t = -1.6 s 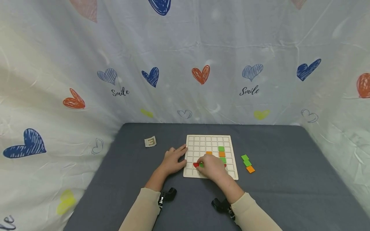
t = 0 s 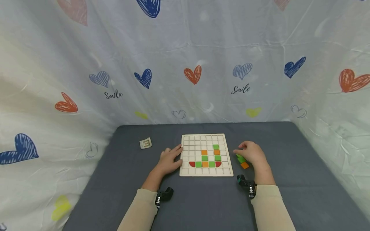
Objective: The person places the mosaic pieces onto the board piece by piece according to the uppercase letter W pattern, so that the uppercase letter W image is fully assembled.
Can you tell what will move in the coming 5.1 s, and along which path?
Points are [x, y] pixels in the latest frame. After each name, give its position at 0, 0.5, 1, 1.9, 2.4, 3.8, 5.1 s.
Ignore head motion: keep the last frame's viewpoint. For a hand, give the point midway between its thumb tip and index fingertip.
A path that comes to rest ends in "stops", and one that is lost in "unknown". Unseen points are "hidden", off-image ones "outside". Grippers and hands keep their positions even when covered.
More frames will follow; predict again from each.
green square tile: [239, 155] [238, 154] [235, 148] [208, 146] [197, 149] [192, 159] [192, 158]
right hand: [236, 151] [239, 158] [234, 149] [207, 148] [196, 150] [192, 159] [223, 153]

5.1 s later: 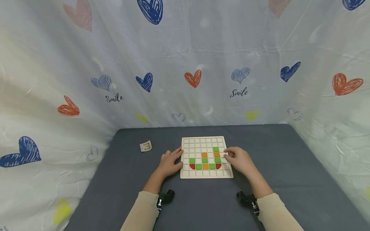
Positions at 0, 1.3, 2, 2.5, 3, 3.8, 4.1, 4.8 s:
orange square tile: hidden [245, 165] [227, 156] [207, 151] [195, 154] [191, 154] stops
right hand: [223, 155] [248, 169] [230, 159] [210, 153] [195, 155] [192, 156] [191, 155] [198, 154]

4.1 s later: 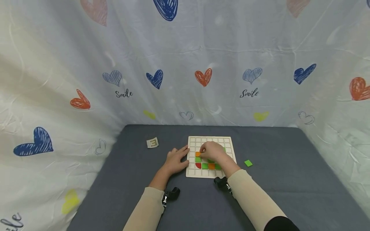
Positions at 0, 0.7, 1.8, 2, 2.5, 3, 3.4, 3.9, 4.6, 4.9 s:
green square tile: [248, 163] [248, 163] [248, 163] [248, 163] [248, 162] [250, 159] [245, 150] [228, 144] [207, 144] [201, 146]
right hand: [198, 155] [205, 154] [236, 149] [241, 153] [250, 166] [252, 162] [246, 153] [229, 145] [207, 145] [201, 146]

